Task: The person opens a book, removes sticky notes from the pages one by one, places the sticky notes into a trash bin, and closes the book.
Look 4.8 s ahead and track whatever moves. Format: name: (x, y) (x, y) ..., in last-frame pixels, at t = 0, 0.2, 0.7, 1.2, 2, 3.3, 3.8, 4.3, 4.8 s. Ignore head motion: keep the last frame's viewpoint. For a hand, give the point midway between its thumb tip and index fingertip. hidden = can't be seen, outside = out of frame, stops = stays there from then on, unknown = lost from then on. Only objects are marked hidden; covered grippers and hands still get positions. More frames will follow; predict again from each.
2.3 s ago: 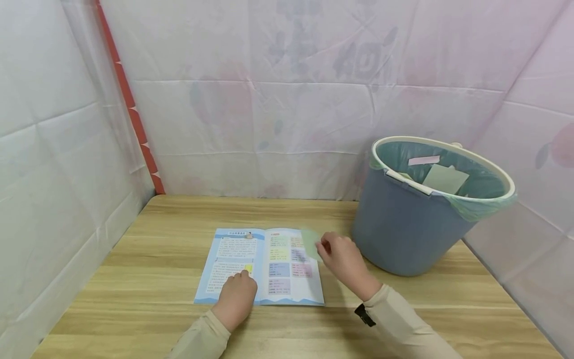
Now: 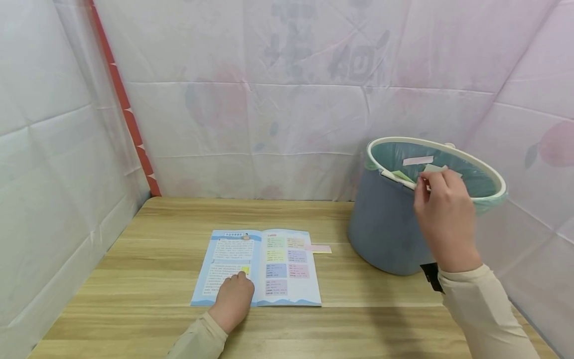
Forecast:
pink sticky strip: (318, 247) (318, 247) (318, 247) (318, 247) (312, 247) (311, 246) (313, 241) (318, 232) (335, 199)
right hand: (435, 178) (419, 179) (344, 227) (331, 248) (330, 251) (330, 247) (332, 243) (338, 237) (356, 208)

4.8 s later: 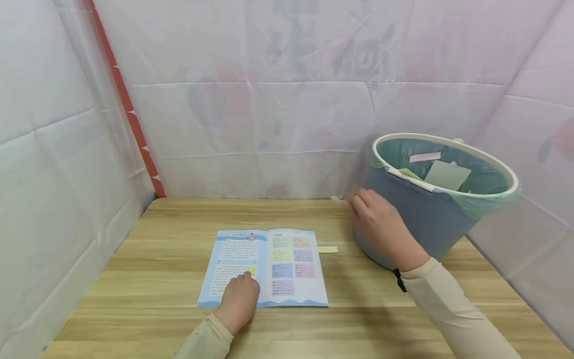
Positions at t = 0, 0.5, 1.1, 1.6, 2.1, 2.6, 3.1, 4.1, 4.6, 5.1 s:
pink sticky strip: (341, 199) (406, 155) (431, 154) hidden hidden hidden hidden hidden hidden hidden
left hand: (256, 296) (257, 297) (257, 296) (257, 295) (257, 296) (257, 296) (257, 296) (256, 297) (256, 296) (291, 310)
right hand: (363, 207) (433, 162) (464, 160) (455, 166) (373, 212) (313, 293) (307, 302) (299, 303) (320, 289) (320, 268)

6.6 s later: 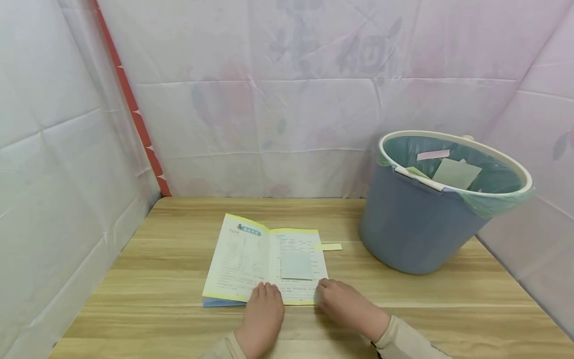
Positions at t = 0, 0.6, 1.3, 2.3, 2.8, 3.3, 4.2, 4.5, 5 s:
pale blue square sticky note: (296, 265) (291, 264) (289, 259) (296, 251) (301, 246) (306, 233) (432, 156) (426, 168) hidden
right hand: (331, 303) (311, 281) (306, 274) (321, 256) (328, 250) (331, 239) (458, 169) (463, 171) (443, 180)

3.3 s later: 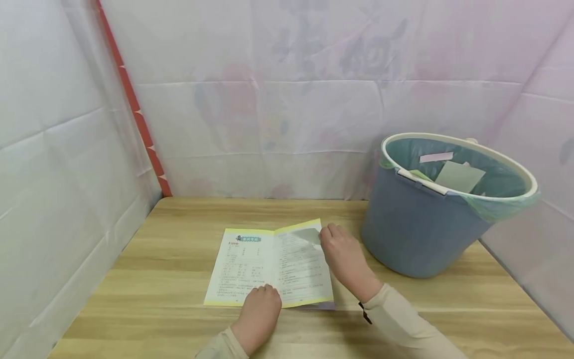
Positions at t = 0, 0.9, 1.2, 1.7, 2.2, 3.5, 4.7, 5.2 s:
pale blue square sticky note: (309, 235) (437, 159) (430, 171) hidden hidden hidden hidden hidden
yellow sticky strip: (333, 250) (333, 250) (333, 250) (333, 250) (330, 252) (322, 248) (397, 175) (435, 169)
right hand: (334, 242) (464, 172) (468, 174) (448, 183) (347, 255) (340, 250) (424, 181) (464, 174)

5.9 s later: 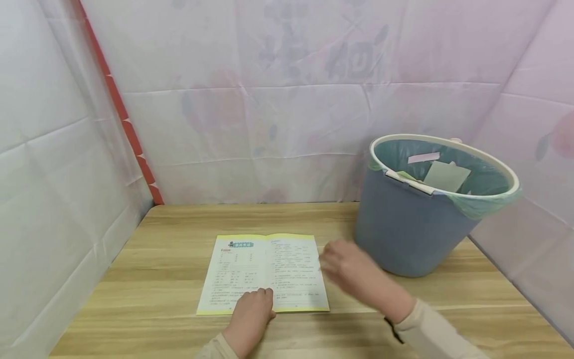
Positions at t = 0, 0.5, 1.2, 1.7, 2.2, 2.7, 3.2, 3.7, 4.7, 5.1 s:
pale green square sticky note: hidden hidden hidden hidden (285, 265) (287, 264) (287, 260) (289, 260) (296, 248) (300, 243)
left hand: (279, 316) (279, 314) (285, 312) (316, 328) (293, 315) (282, 316) stops
right hand: (334, 265) (318, 310) (320, 277) (300, 283) (298, 270) (306, 275) (308, 271) (313, 269) (323, 257) (328, 252)

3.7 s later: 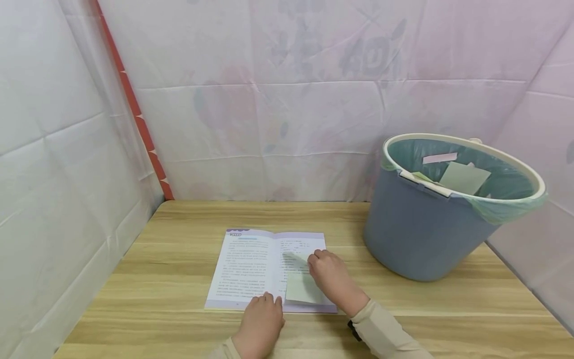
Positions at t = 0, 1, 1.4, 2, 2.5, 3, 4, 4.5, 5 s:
pale green square sticky note: (297, 259) (305, 248) (308, 243) (339, 201) (461, 178) (436, 181) stops
pale green square sticky note: (303, 287) (303, 287) (303, 287) (303, 287) (303, 287) (303, 287) (303, 287) (297, 285) (297, 276)
right hand: (322, 270) (332, 258) (337, 253) (389, 216) (512, 193) (500, 192) (325, 264) (310, 299) (317, 285)

